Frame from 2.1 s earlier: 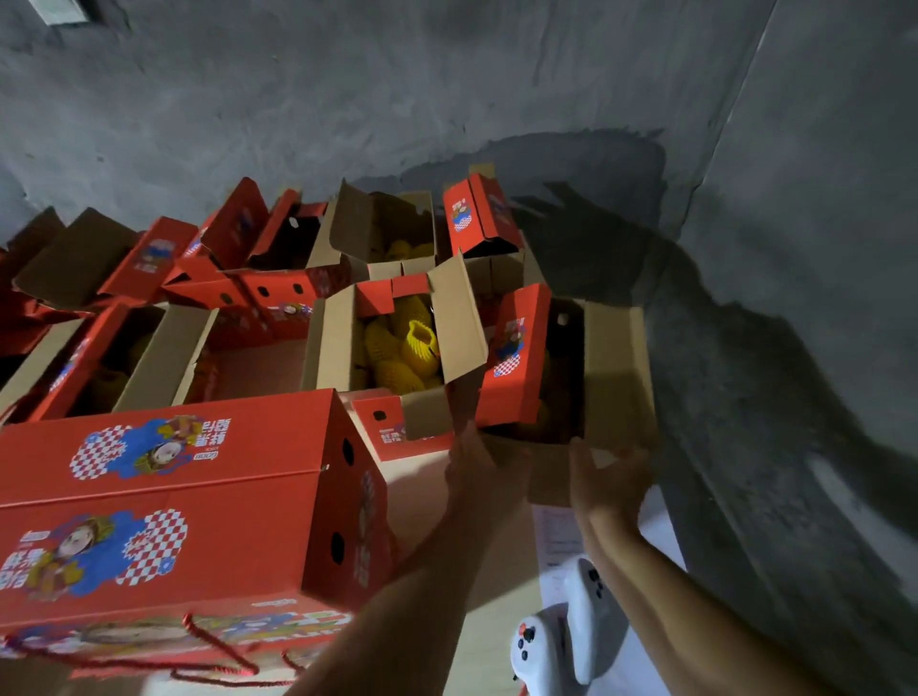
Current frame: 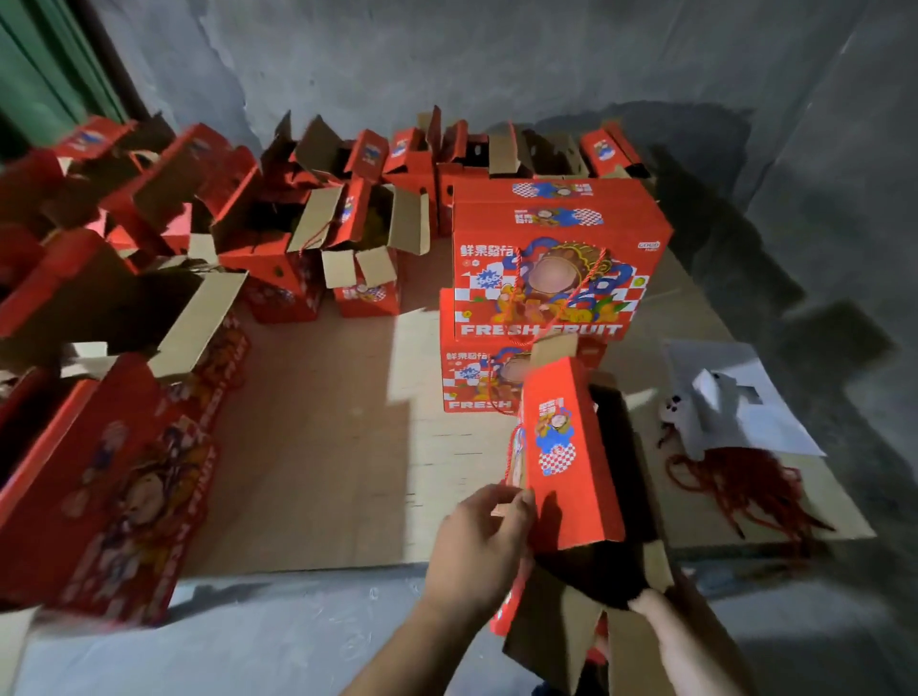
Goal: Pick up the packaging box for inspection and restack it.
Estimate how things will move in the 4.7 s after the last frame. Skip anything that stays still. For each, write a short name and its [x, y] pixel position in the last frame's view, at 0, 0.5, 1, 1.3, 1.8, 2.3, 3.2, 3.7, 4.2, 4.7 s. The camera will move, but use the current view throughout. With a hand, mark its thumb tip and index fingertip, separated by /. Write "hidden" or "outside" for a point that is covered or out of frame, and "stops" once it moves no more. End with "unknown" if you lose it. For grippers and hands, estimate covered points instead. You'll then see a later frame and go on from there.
red fresh fruit gift box: [581, 502] [491, 455] [484, 457] [501, 448] [504, 433] [504, 434] [495, 448] [503, 443] [504, 444] [503, 433]
left hand: [532, 489]/[530, 500] [449, 479]/[426, 473] [362, 414]/[405, 421] [378, 430]/[404, 444] [392, 378]/[432, 378] [410, 374]/[423, 381] [390, 367]/[407, 383] [429, 409]/[412, 376] [413, 409]/[395, 386] [401, 377]/[428, 387]

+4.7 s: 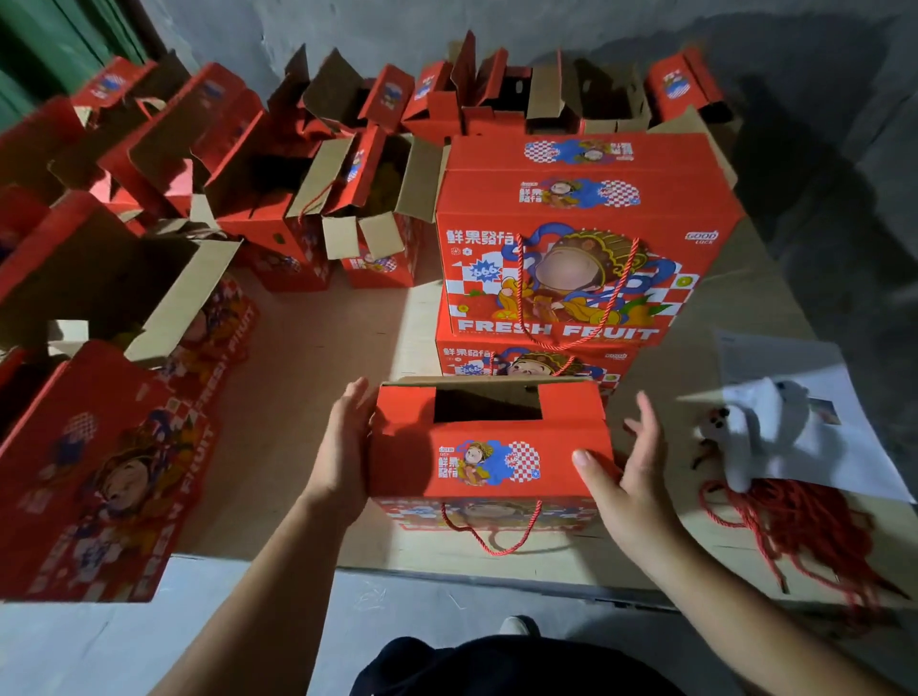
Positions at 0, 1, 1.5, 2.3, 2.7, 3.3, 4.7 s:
left hand: [377, 385]/[411, 395] [439, 451]/[361, 396] [438, 434]/[375, 387] [459, 444]/[450, 378] [452, 408]/[449, 366] [466, 427]/[455, 382] [457, 512]/[459, 422]
right hand: [578, 455]/[624, 398] [579, 389]/[579, 373] [560, 445]/[550, 393] [530, 442]/[566, 375] [517, 438]/[540, 374] [541, 423]/[548, 373] [501, 467]/[541, 398]

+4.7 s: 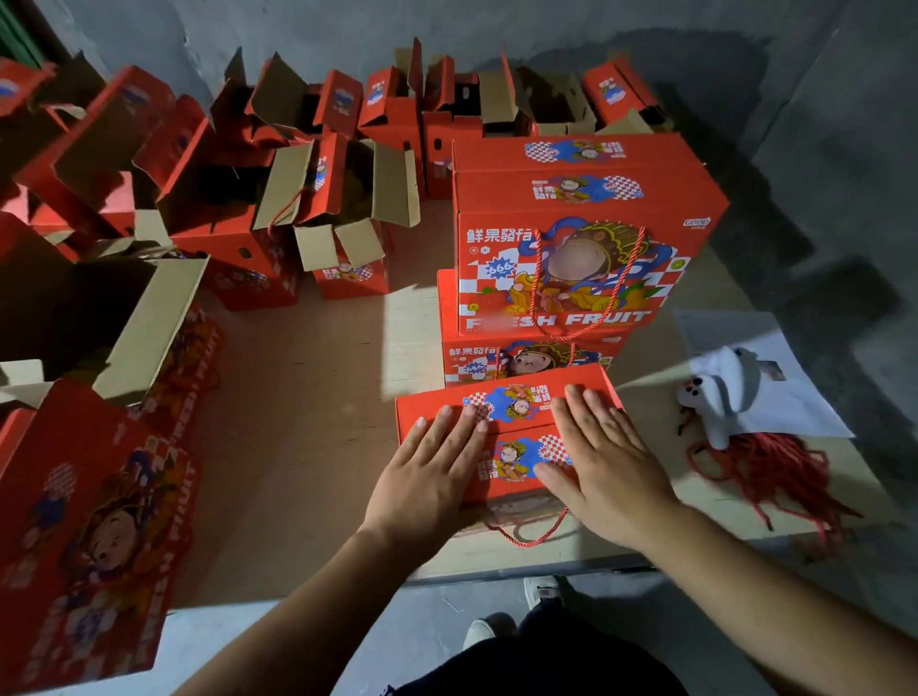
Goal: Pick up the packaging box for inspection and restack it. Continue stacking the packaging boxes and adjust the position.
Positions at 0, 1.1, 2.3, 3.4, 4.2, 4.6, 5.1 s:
red fresh fruit gift box: [509, 445] [511, 472] [489, 451] [477, 442] [444, 442] [409, 453] [405, 434]
left hand: [496, 506]/[485, 418] [496, 337]/[516, 367] [429, 334]/[449, 367] [408, 450]/[391, 437] [405, 437]/[393, 431] [374, 457]/[390, 437] [393, 449]/[374, 408]
right hand: [541, 454]/[561, 385] [488, 411]/[479, 407] [496, 314]/[502, 360] [497, 298]/[491, 285] [511, 415]/[511, 419] [419, 446]/[432, 434] [425, 457]/[430, 398]

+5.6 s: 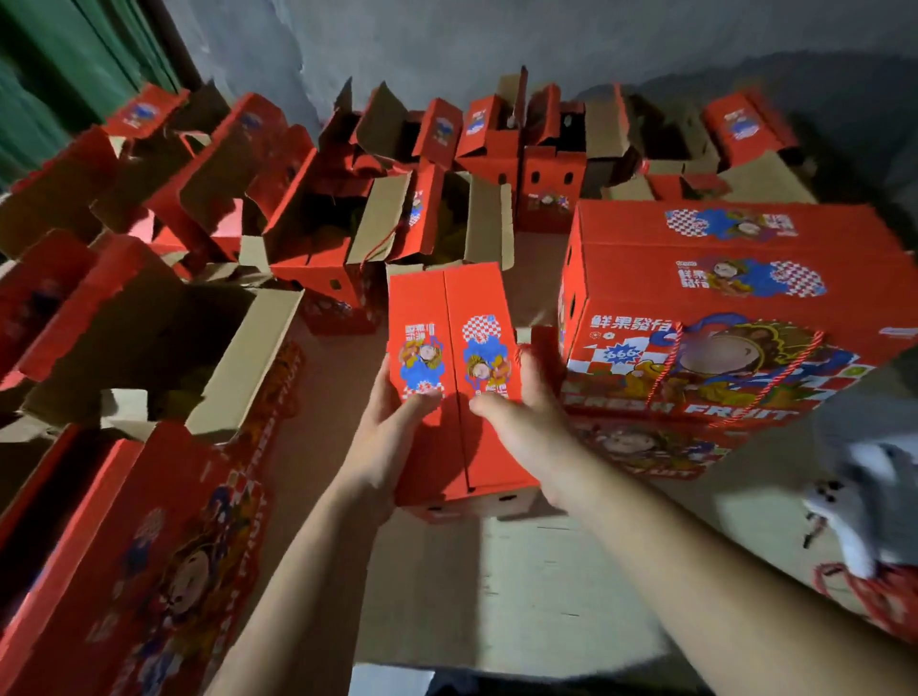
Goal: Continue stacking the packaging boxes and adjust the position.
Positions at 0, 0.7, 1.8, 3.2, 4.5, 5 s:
red fresh fruit gift box: [456, 387] [477, 370] [470, 386] stops
red fresh fruit gift box: [732, 316] [732, 316] [659, 314] [666, 306] stops
red fresh fruit gift box: [129, 574] [129, 574] [129, 574] [129, 574] [97, 589] [254, 640]
left hand: [440, 396]/[426, 352] [458, 383]/[442, 362] [526, 305]/[569, 309] [531, 431]/[541, 410] [76, 621]/[27, 568] [212, 633]/[202, 527]
right hand: [477, 403]/[485, 362] [514, 466]/[517, 412] [749, 383]/[744, 377] [679, 484]/[689, 445] [182, 533]/[233, 484] [348, 621]/[347, 616]

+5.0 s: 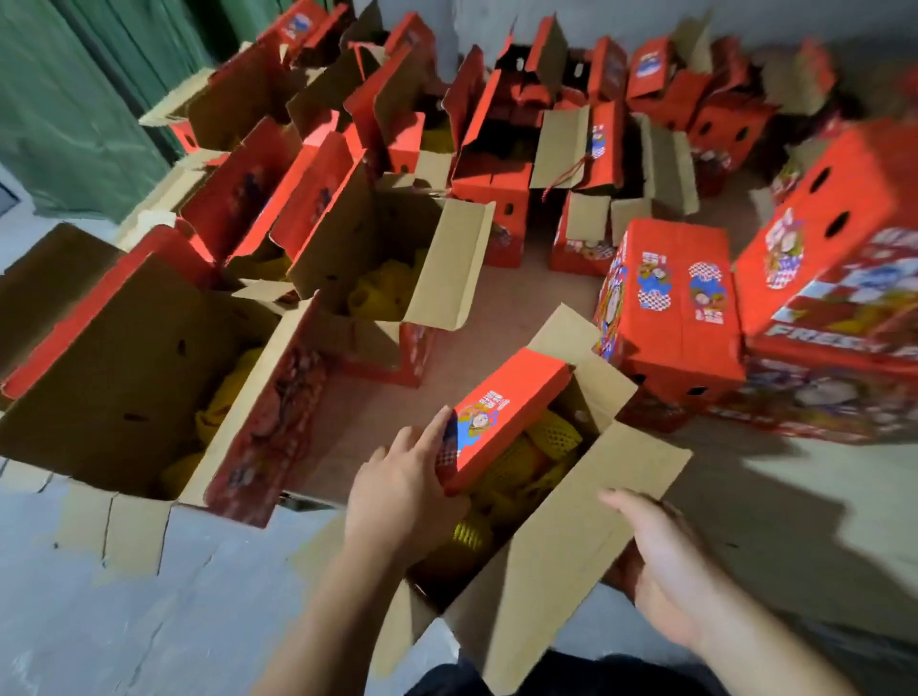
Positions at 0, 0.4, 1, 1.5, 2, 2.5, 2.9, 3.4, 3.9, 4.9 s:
red fresh fruit gift box: [509, 495] [712, 549] outside outside outside outside outside outside outside [914, 513]
left hand: [459, 487]/[440, 397] [648, 497]/[649, 411] [821, 387]/[803, 315] [738, 447]/[674, 391] [790, 453]/[759, 384] [845, 376]/[822, 371] [822, 456]/[818, 429] [758, 445]/[766, 389] [739, 456]/[753, 402] [755, 447]/[673, 395]
right hand: [593, 494]/[582, 493] [791, 578]/[771, 567] outside outside outside outside outside outside outside outside

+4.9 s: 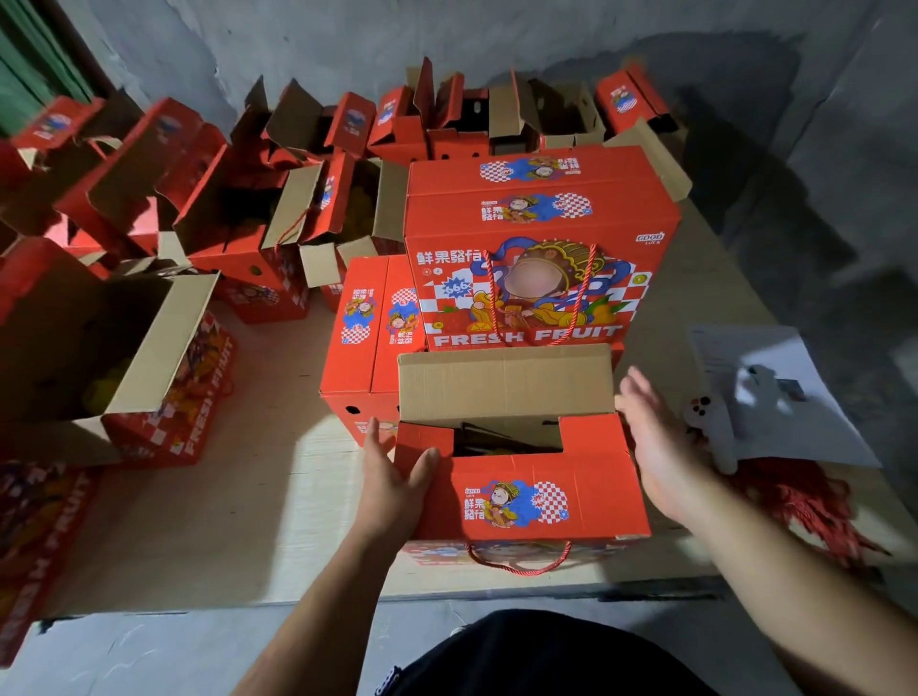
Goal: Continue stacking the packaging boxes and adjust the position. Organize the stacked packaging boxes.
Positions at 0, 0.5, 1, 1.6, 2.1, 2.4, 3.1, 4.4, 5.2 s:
red fresh fruit gift box: [519, 481] [529, 484] [517, 488] [510, 493] [512, 488] [507, 490] [517, 487] [527, 483] [570, 473]
left hand: [434, 450]/[375, 418] [460, 485]/[458, 433] [499, 476]/[476, 400] [501, 479]/[481, 405] [490, 442]/[479, 403] [491, 453]/[470, 396] [443, 456]/[426, 444] [409, 481]/[380, 514] [523, 401]/[548, 408]
right hand: [616, 380]/[608, 375] [577, 468]/[569, 406] [556, 477]/[559, 403] [552, 474]/[554, 407] [528, 569]/[531, 479] [521, 546]/[539, 421] [580, 443]/[611, 394] [537, 397]/[579, 430] [530, 507]/[512, 485]

